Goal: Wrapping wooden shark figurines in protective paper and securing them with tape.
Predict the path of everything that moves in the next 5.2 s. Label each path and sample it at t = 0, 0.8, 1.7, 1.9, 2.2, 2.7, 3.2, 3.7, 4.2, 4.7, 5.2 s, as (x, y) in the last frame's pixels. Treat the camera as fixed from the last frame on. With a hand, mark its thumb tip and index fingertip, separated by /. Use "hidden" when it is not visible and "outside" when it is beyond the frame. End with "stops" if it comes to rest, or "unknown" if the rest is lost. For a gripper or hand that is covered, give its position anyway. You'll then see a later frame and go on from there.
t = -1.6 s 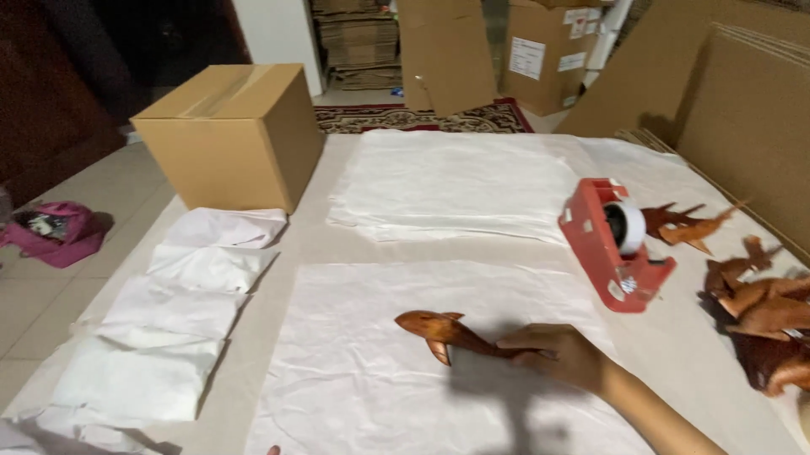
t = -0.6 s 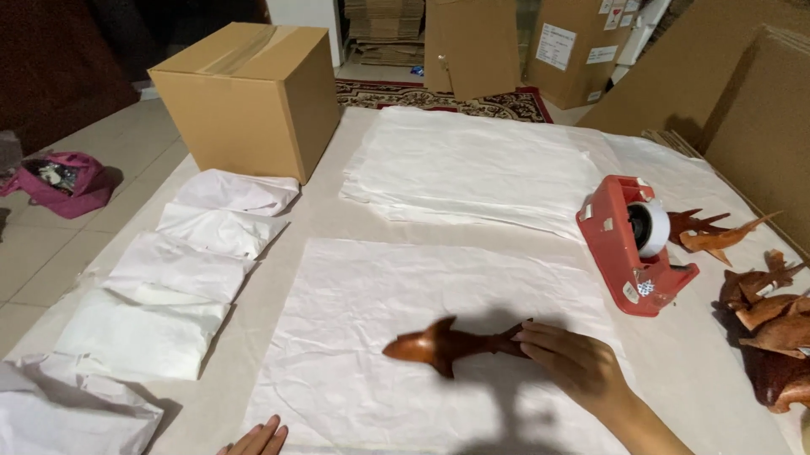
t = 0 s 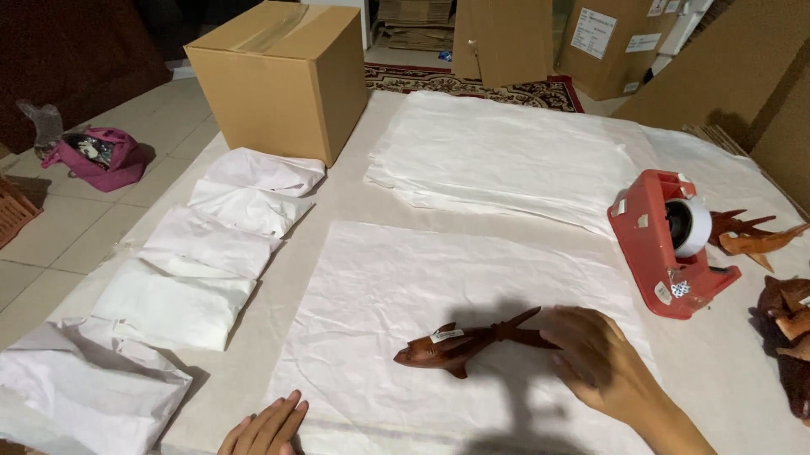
carved wooden shark figurine: (461, 346) (468, 342) (477, 332) (472, 328) (469, 326) (476, 330) (511, 357) (511, 357) (511, 357) hidden hidden
white wrapping paper sheet: (462, 348) (462, 348) (462, 348) (462, 348) (462, 348) (462, 348) (462, 348) (462, 348) (472, 368) (475, 339) (479, 341)
left hand: (287, 435)/(305, 399) (286, 428)/(304, 406) (305, 450)/(306, 412) (300, 450)/(304, 412) (304, 447)/(299, 410) (305, 447)/(303, 408) (295, 433)/(303, 400) unknown
right hand: (554, 359)/(546, 332) (569, 354)/(543, 338) (559, 331)/(544, 321) (554, 331)/(540, 322) (531, 346)/(524, 321) (553, 335)/(545, 317) (592, 343)/(585, 310) unknown

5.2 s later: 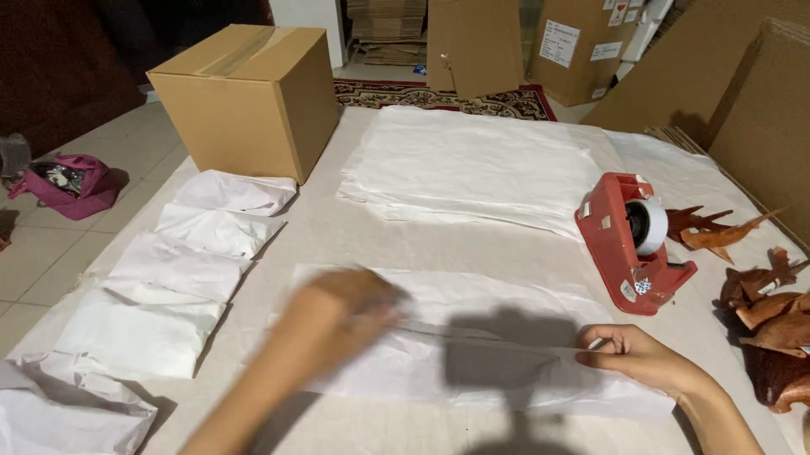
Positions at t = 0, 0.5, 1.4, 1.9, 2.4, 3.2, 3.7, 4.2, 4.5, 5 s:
white wrapping paper sheet: (456, 348) (446, 345) (450, 345) (449, 343) (454, 361) (439, 366) (438, 364) (455, 356) (473, 350) (473, 353)
left hand: (406, 314)/(407, 301) (444, 375)/(446, 347) (442, 382)/(447, 348) (441, 378)/(449, 348) (440, 383)/(447, 347) (297, 335)/(265, 330) (388, 344)/(391, 286) (389, 317)/(395, 331) (385, 314)/(386, 314) (401, 327)/(403, 305)
right hand: (575, 358)/(581, 363) (606, 341)/(590, 325) (510, 313)/(500, 266) (519, 310)/(533, 301) (544, 377)/(534, 365) (541, 395)/(540, 392) (541, 398)/(542, 395) (549, 380)/(535, 359) (570, 370)/(552, 355) (571, 373)/(554, 356)

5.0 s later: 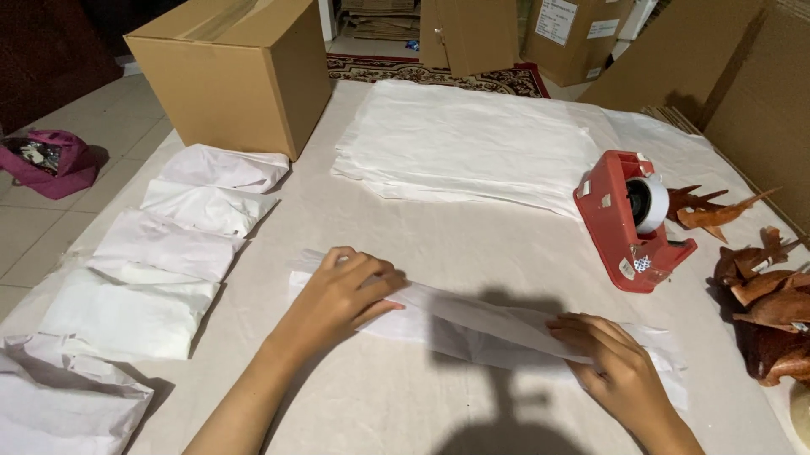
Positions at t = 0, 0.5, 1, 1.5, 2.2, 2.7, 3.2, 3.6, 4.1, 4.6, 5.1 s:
white wrapping paper sheet: (476, 330) (484, 328) (472, 325) (474, 323) (457, 319) (455, 325) (459, 323) (458, 323) (448, 315) stops
left hand: (404, 304)/(405, 282) (379, 315)/(384, 328) (369, 316)/(372, 325) (380, 312)/(370, 323) (391, 348)/(368, 319) (299, 302)/(307, 279) (441, 329)/(451, 298) (421, 323)/(458, 324) (412, 305)/(438, 297) (426, 320)/(455, 297) (425, 324)/(450, 290)
right hand: (573, 348)/(556, 332) (586, 352)/(560, 327) (642, 351)/(631, 353) (673, 327)/(664, 317) (485, 331)/(482, 299) (485, 336)/(484, 309) (481, 339)/(484, 312) (498, 339)/(507, 299) (531, 396)/(509, 364) (505, 422)/(486, 370) (531, 399)/(476, 379)

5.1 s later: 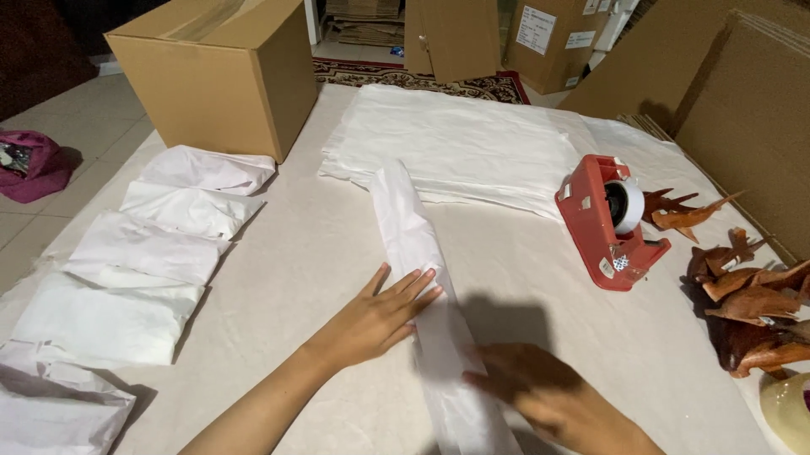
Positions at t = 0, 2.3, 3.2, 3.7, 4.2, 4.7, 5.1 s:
white wrapping paper sheet: (434, 311) (439, 317) (453, 320) (445, 318) stops
left hand: (415, 324)/(439, 290) (414, 309)/(415, 310) (431, 371)/(442, 303) (428, 326)/(433, 318) (404, 299)/(411, 272) (430, 194)/(426, 207) (421, 216)/(417, 207)
right hand: (520, 395)/(467, 376) (576, 425)/(575, 425) (476, 363)/(468, 359) (468, 380)/(448, 367) (467, 416)/(453, 406) (449, 406)/(445, 398) (460, 408)/(449, 395)

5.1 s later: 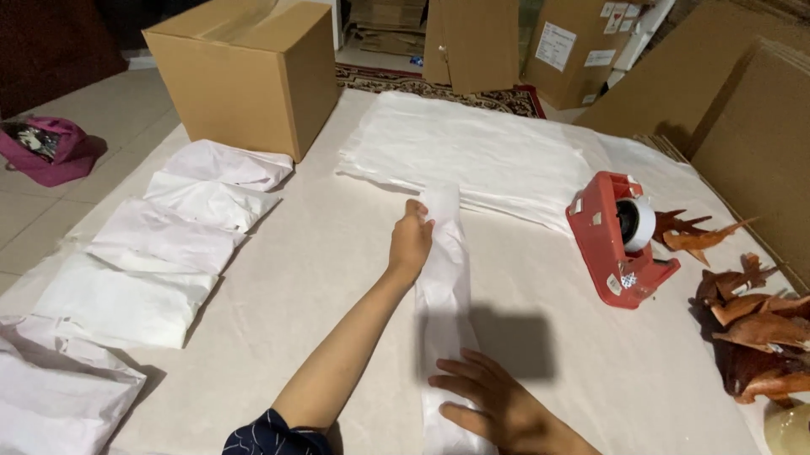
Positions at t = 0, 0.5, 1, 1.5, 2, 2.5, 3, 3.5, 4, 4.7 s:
left hand: (428, 222)/(425, 212) (428, 342)/(438, 329) (435, 381)/(435, 385) (425, 431)/(429, 406) (407, 409)/(418, 401) (428, 437)/(439, 423) (431, 439)/(437, 414) (422, 447)/(433, 407) (457, 447)/(382, 358) (435, 410)/(400, 347)
right hand: (454, 413)/(444, 400) (458, 413)/(448, 400) (466, 410)/(444, 393) (470, 437)/(448, 429) (471, 443)/(445, 420) (456, 442)/(446, 434) (485, 442)/(445, 421) (466, 448)/(447, 429) (459, 397)/(460, 392) (458, 411)/(463, 367)

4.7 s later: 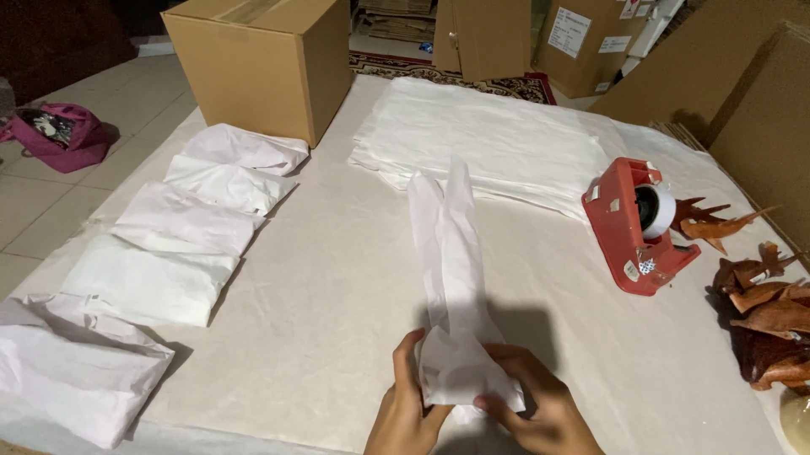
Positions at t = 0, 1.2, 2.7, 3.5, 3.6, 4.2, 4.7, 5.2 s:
white wrapping paper sheet: (456, 303) (504, 346) (483, 345) (478, 347) (477, 349) (475, 345) (472, 344) (480, 358)
left hand: (458, 394)/(422, 332) (456, 334)/(467, 335) (384, 296)/(357, 265) (466, 326)/(513, 326) (463, 327)/(512, 330) (457, 322)/(511, 328) (490, 358)/(506, 338) (494, 344)/(498, 342)
right hand: (480, 396)/(484, 353) (747, 425)/(733, 432) (629, 386)/(596, 332) (637, 368)/(690, 325) (640, 373)/(678, 334) (670, 391)/(678, 383) (662, 391)/(673, 366) (743, 418)/(746, 426)

